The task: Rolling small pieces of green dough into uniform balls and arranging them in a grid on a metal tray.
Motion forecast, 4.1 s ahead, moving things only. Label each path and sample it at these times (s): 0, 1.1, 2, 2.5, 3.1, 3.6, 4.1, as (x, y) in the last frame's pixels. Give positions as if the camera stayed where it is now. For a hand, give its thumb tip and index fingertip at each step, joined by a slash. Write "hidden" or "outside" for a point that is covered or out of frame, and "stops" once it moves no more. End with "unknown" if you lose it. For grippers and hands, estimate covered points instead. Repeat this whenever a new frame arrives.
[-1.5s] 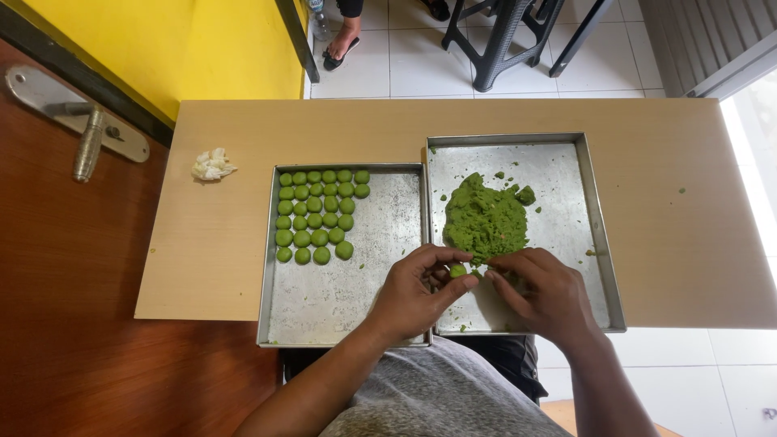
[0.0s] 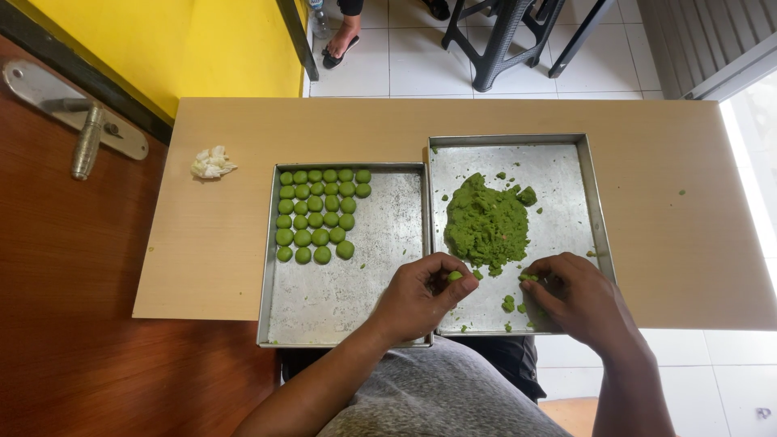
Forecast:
small green dough ball: (455, 277) (455, 275) (475, 265) (485, 263) (484, 273) (478, 268) (483, 267)
left hand: (472, 284)/(470, 282) (473, 282)/(469, 282) (472, 276)/(470, 242) (494, 269)/(493, 257) (490, 284)/(488, 268) (485, 274)/(486, 263) (477, 274)/(475, 250)
right hand: (528, 284)/(529, 276) (541, 262)/(539, 262) (483, 283)/(489, 273) (489, 276)/(491, 267) (535, 245)/(535, 242) (524, 247)/(531, 238) (484, 281)/(488, 262)

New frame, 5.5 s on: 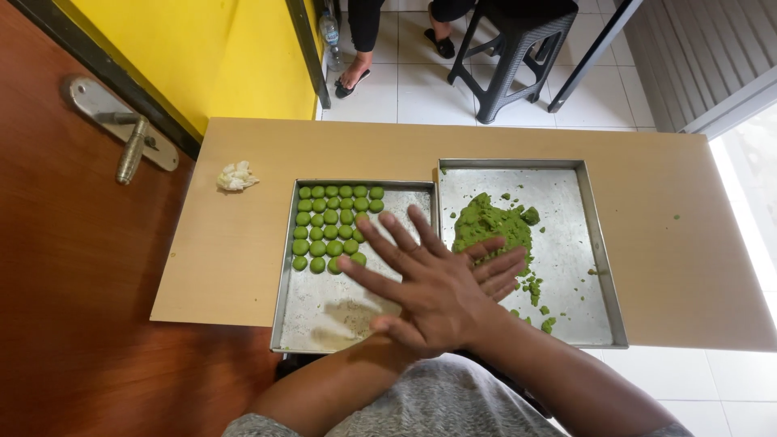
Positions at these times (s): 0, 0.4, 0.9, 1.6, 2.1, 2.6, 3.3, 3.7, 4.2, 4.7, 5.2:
left hand: (444, 263)/(497, 235) (429, 261)/(494, 227) (435, 247)/(484, 213) (415, 256)/(475, 216) (389, 273)/(403, 213) (459, 277)/(499, 237) (354, 252)/(424, 204) (424, 265)/(482, 233) (407, 248)/(490, 230) (356, 227)/(413, 210) (355, 224)/(411, 211)
right hand: (374, 326)/(342, 258) (366, 340)/(330, 262) (364, 311)/(339, 237) (379, 286)/(369, 216) (380, 294)/(356, 230) (365, 312)/(335, 246) (368, 330)/(350, 258) (374, 306)/(348, 235) (366, 355)/(328, 285) (419, 323)/(399, 267) (415, 318)/(397, 269)

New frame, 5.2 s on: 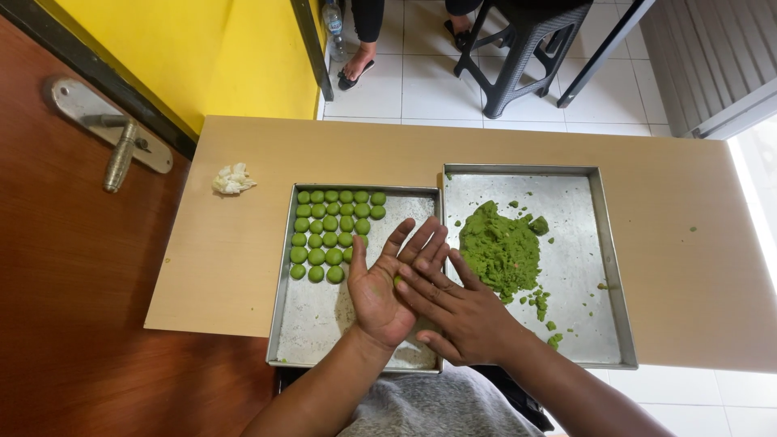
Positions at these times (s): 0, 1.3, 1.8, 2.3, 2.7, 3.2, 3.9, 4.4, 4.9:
left hand: (355, 236)/(413, 223) (367, 240)/(429, 225) (366, 239)/(428, 226) (365, 238)/(425, 226) (366, 239)/(426, 228) (367, 239)/(425, 226) (364, 240)/(422, 229) (366, 244)/(415, 244) (373, 241)/(412, 261)
right hand: (416, 337)/(398, 284) (414, 335)/(400, 281) (416, 337)/(401, 283) (422, 340)/(415, 286) (416, 335)/(398, 285) (414, 330)/(399, 278) (420, 328)/(401, 284) (449, 304)/(449, 311) (450, 307)/(459, 319)

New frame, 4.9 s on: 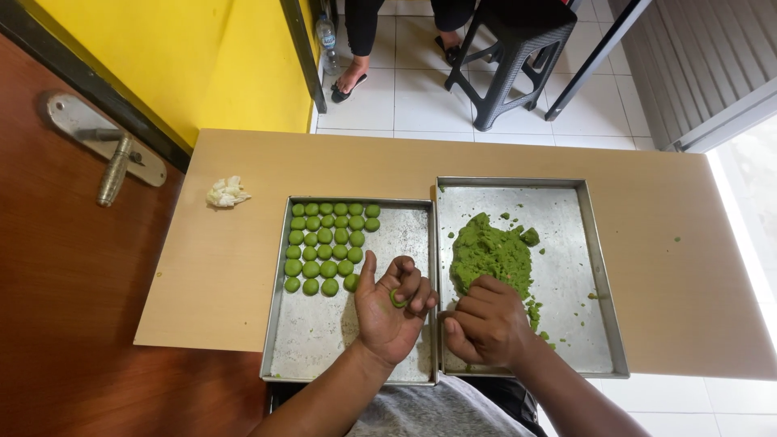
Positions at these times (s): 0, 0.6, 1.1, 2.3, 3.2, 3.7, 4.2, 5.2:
small green dough ball: (397, 299) (408, 297) hidden hidden hidden (402, 302) (419, 303) (453, 307)
left hand: (369, 252)/(408, 273) (376, 250)/(419, 264) (378, 251)/(432, 256) (339, 260)/(397, 236) (341, 259)/(397, 236) (339, 259)/(396, 236) (345, 255)/(406, 236) (459, 318)/(462, 300)
right hand: (446, 317)/(455, 329) (436, 354)/(418, 321) (423, 347)/(404, 308) (422, 334)/(399, 306) (425, 337)/(402, 307) (425, 336)/(404, 310) (434, 328)/(408, 306) (450, 312)/(468, 301)

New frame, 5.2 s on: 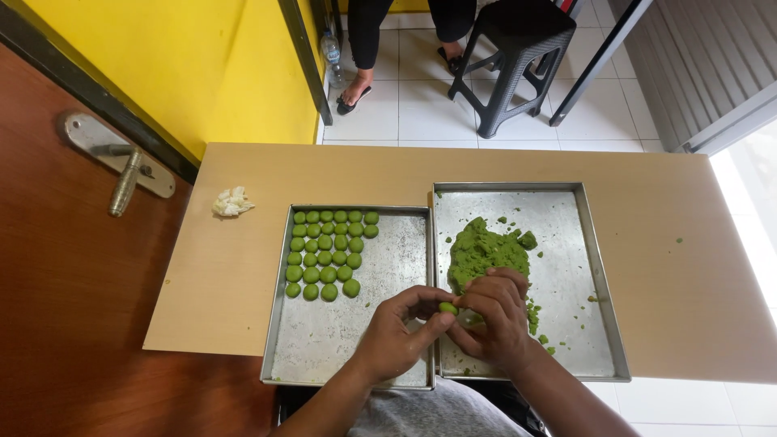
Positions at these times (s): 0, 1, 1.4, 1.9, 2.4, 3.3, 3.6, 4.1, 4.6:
small green dough ball: (447, 308) (441, 312) (440, 310) (440, 309) (437, 308) (434, 311) (435, 310) (438, 303) (391, 245)
left hand: (452, 319)/(455, 302) (441, 319)/(445, 306) (435, 315)/(443, 301) (439, 315)/(443, 309) (433, 310)/(439, 303) (435, 319)/(440, 310) (435, 318)/(438, 308) (415, 315)/(416, 295) (336, 320)/(335, 305)
right hand: (444, 314)/(461, 302) (436, 318)/(449, 304) (435, 319)/(441, 299) (436, 318)/(445, 298) (437, 319)/(438, 295) (432, 321)/(437, 300) (435, 319)/(442, 300) (430, 319)/(445, 296) (399, 253)/(394, 234)

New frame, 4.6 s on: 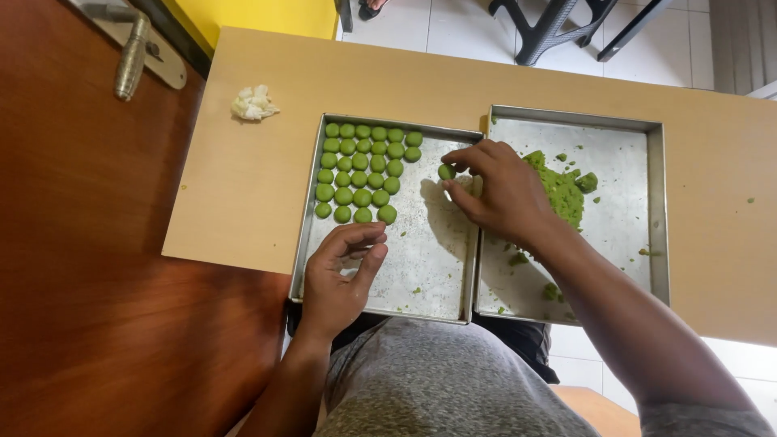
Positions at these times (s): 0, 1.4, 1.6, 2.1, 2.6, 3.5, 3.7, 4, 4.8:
small green dough ball: (446, 171) (419, 170) stops
small green dough chunk: hidden (595, 191) (605, 192) (584, 191) (572, 250) (563, 260) (563, 257) (562, 258) (564, 269)
left hand: (381, 248)/(380, 231) (423, 258)/(426, 242) (437, 258)/(439, 243) (477, 261)/(474, 241) (535, 263)/(536, 245) (530, 274)/(533, 252) (530, 277)/(527, 261) (533, 283)/(527, 258) (530, 279)/(531, 272)
right hand: (452, 181)/(449, 159) (594, 207)/(580, 183) (594, 204)/(586, 182) (551, 201)/(550, 185) (540, 262)/(534, 243) (534, 265)/(537, 259) (534, 259)/(533, 251) (535, 258)/(532, 254) (528, 272)/(529, 267)

